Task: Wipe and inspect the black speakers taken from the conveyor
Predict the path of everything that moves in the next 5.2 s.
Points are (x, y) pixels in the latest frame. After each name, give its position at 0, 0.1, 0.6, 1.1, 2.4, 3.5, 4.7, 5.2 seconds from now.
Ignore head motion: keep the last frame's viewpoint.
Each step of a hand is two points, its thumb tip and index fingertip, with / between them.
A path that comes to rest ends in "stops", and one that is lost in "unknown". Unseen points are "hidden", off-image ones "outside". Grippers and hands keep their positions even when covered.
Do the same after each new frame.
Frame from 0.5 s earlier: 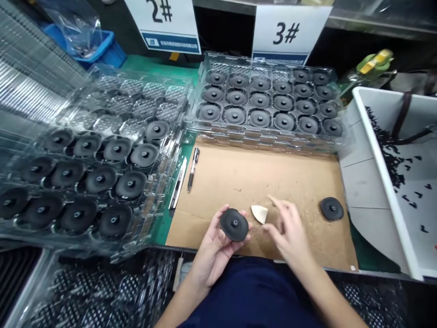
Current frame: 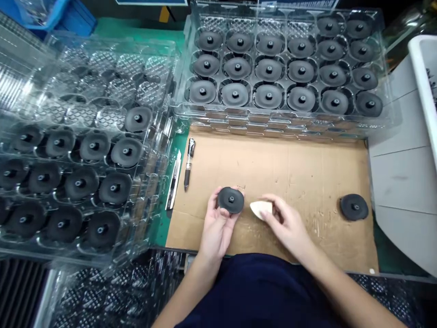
black oval speaker: (231, 200) (233, 199) (233, 199) (243, 215) hidden (270, 294) hidden (274, 309)
cream wedge-shaped sponge: (261, 210) (256, 190) (247, 196) (238, 230) outside (298, 248) (269, 293) (282, 233)
left hand: (227, 207)/(223, 190) (231, 206)/(223, 190) (235, 207)/(224, 190) (248, 228)/(241, 199) unknown
right hand: (262, 210)/(257, 200) (257, 196)/(252, 191) (247, 204)/(241, 204) (254, 222)/(242, 214) outside/(267, 322) (304, 254)/(296, 235) (299, 320)/(266, 311) (288, 233)/(276, 221)

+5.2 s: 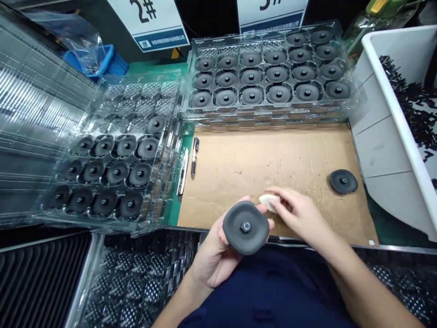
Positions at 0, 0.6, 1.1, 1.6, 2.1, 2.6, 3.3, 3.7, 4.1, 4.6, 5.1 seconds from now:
black oval speaker: (246, 228) (253, 229) (231, 219) (235, 214) (247, 217) (244, 220) (241, 223) (244, 216) (237, 217) (235, 217) (242, 207)
cream wedge-shaped sponge: (270, 202) (248, 208) (266, 205) (235, 231) (265, 223) (228, 221) (236, 218) (240, 216) (240, 213) (275, 224) (229, 223)
left hand: (228, 231)/(248, 202) (240, 226)/(254, 215) (210, 227)/(229, 196) (237, 217)/(233, 190) (241, 227)/(243, 194) unknown
right hand: (274, 200)/(264, 193) (264, 221)/(244, 215) (271, 202)/(262, 199) (239, 230)/(220, 222) (274, 225)/(258, 218) (251, 218)/(231, 214) (268, 209)/(259, 205) (263, 225)/(237, 222) (264, 222)/(241, 213) (277, 218)/(268, 209) (250, 236)/(229, 222)

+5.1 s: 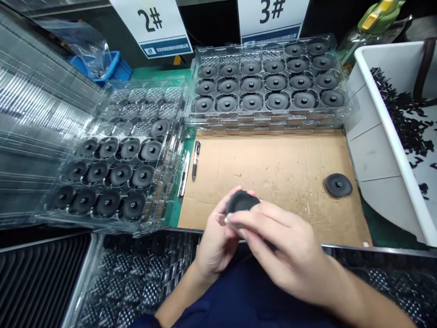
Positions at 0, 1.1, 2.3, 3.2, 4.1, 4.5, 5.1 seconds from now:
black oval speaker: (242, 208) (237, 214) (230, 207) (228, 199) (242, 223) (247, 247) (236, 277)
cream wedge-shaped sponge: (231, 221) (236, 192) (254, 188) (219, 211) (264, 194) (270, 190) (270, 190)
left hand: (244, 229)/(242, 191) (223, 217)/(239, 194) (214, 213)/(232, 190) (228, 211)/(229, 184) (246, 246)/(219, 192) (265, 268)/(212, 223) (216, 279)/(223, 276)
right hand: (250, 234)/(231, 221) (246, 191)/(231, 191) (250, 188)/(240, 186) (230, 222)/(210, 208) (270, 208)/(260, 204) (284, 227)/(288, 227) (252, 266)/(252, 252)

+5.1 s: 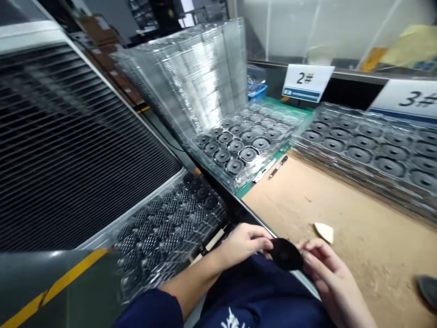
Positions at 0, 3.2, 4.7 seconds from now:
black oval speaker: (285, 254) hidden (211, 208)
cream wedge-shaped sponge: (324, 232) (324, 232) (333, 255)
left hand: (271, 241)/(270, 247) (346, 203)/(350, 208) (324, 210)/(325, 204)

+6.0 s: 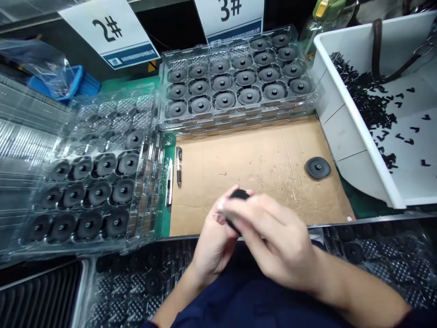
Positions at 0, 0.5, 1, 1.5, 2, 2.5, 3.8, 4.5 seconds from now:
black oval speaker: (238, 208) (243, 217) (234, 238) (224, 221) (221, 216) (219, 205) (219, 207) (230, 206)
cream wedge-shaped sponge: (224, 212) (262, 217) (197, 242) (259, 195) (257, 196) (257, 196) (260, 203) (234, 200)
left hand: (243, 227)/(236, 189) (235, 237)/(240, 193) (229, 231)/(250, 211) (201, 228)/(228, 195) (200, 225)/(224, 191) (206, 219)/(212, 186) (204, 214)/(213, 187) (222, 212)/(224, 186)
right hand: (250, 222)/(229, 203) (268, 228)/(248, 218) (237, 239)/(215, 229) (271, 197)/(260, 191) unknown

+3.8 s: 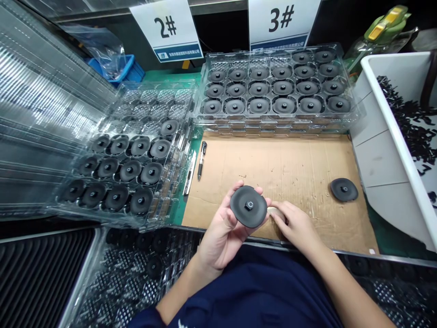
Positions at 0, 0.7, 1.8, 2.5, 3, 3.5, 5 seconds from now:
black oval speaker: (249, 206) (257, 208) (256, 232) (256, 210) (248, 215) hidden (251, 217)
cream wedge-shaped sponge: (275, 212) (262, 202) hidden (269, 208) (263, 219) hidden (249, 210)
left hand: (237, 210)/(243, 186) (250, 211)/(251, 187) (259, 226)/(259, 202) (251, 220)/(247, 187) (249, 229)/(247, 192) unknown
right hand: (273, 213)/(268, 207) (278, 211)/(266, 193) (266, 213)/(246, 209) (279, 220)/(273, 200) (270, 227)/(255, 217) (265, 211)/(244, 207) (271, 228)/(262, 207)

